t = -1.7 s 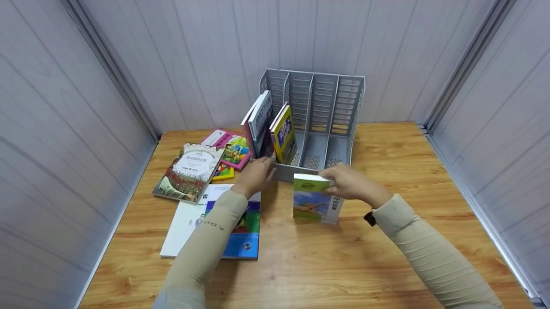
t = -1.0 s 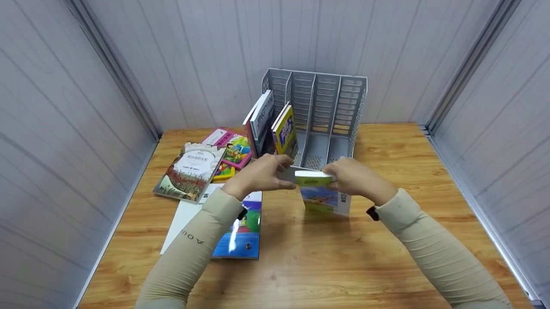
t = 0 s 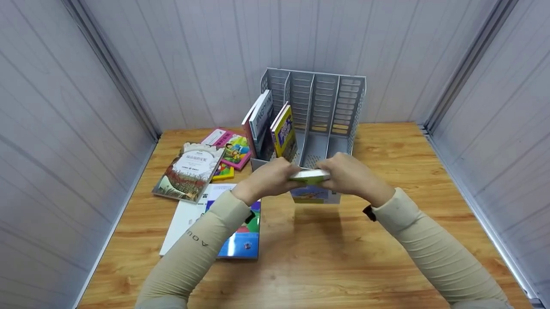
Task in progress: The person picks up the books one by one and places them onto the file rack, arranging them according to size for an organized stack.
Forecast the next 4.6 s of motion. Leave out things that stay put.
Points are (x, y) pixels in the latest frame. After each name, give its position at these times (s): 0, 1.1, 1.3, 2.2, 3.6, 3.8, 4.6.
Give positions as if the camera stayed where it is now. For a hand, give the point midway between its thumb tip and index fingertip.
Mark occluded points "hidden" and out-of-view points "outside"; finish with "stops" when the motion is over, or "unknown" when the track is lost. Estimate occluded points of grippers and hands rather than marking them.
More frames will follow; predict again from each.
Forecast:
small green book with landscape cover: (314, 185) (284, 132) (279, 120) (287, 116) (300, 130) (299, 129) (292, 134)
left hand: (302, 181) (269, 134) (265, 123) (278, 122) (288, 126) (288, 124) (280, 125)
right hand: (315, 180) (328, 164) (325, 169) (323, 177) stops

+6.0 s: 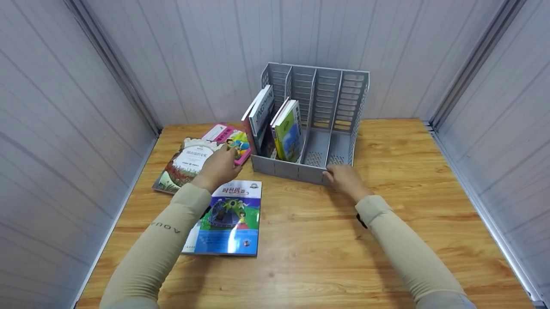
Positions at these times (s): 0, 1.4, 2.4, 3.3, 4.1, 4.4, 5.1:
blue book with cartoon cover: (229, 216) (229, 217) (232, 219) (238, 214) (253, 185) (252, 176) (260, 153)
left hand: (236, 160) (226, 187) (222, 186) (230, 180) (236, 160) (234, 153) (235, 142)
right hand: (325, 174) (324, 174) (324, 174) (324, 174) (324, 174) (324, 174) (328, 141)

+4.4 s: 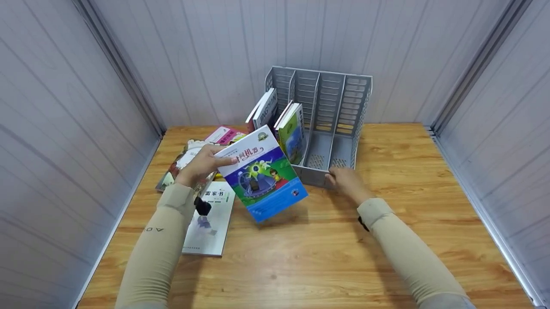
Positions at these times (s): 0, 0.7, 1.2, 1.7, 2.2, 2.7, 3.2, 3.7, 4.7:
blue book with cartoon cover: (260, 175) (271, 151) (286, 141) (298, 142) (305, 149) (314, 156) (318, 153) (319, 130) (341, 119)
left hand: (238, 155) (240, 144) (252, 139) (262, 143) (270, 151) (279, 158) (279, 149) (267, 147) (275, 155)
right hand: (326, 177) (332, 144) (306, 155) (295, 166) (300, 161) (302, 161) (311, 156) (331, 141) (338, 123)

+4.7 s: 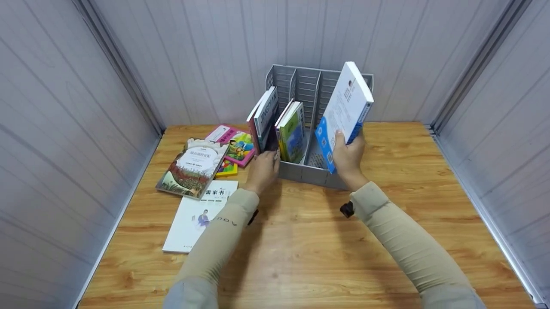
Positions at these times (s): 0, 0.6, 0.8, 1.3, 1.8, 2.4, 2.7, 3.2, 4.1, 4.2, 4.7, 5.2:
blue book with cartoon cover: (342, 118) (330, 112) (329, 115) (326, 118) (317, 125) stops
left hand: (276, 154) (277, 161) (277, 162) (277, 162) (277, 162) (277, 162) (277, 161) (276, 162) (231, 165) (223, 166) (205, 173) (203, 171)
right hand: (340, 122) (327, 119) (326, 122) (320, 129) (312, 132) (307, 139) (309, 138) (310, 142) (326, 160) (325, 162) (320, 169) (320, 172)

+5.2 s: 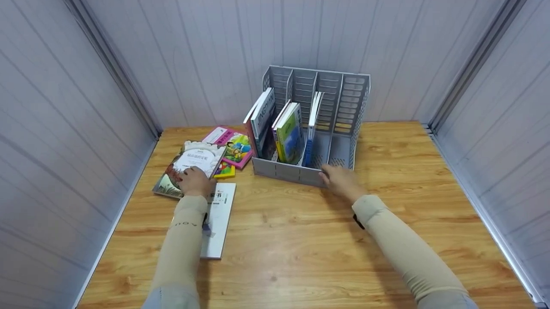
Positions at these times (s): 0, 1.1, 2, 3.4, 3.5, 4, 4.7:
book with floral front cover and white back: (190, 169) (190, 169) (190, 161) (207, 134) (206, 133) (208, 129) hidden
left hand: (200, 173) (198, 173) (189, 164) (202, 152) (203, 151) (204, 147) unknown

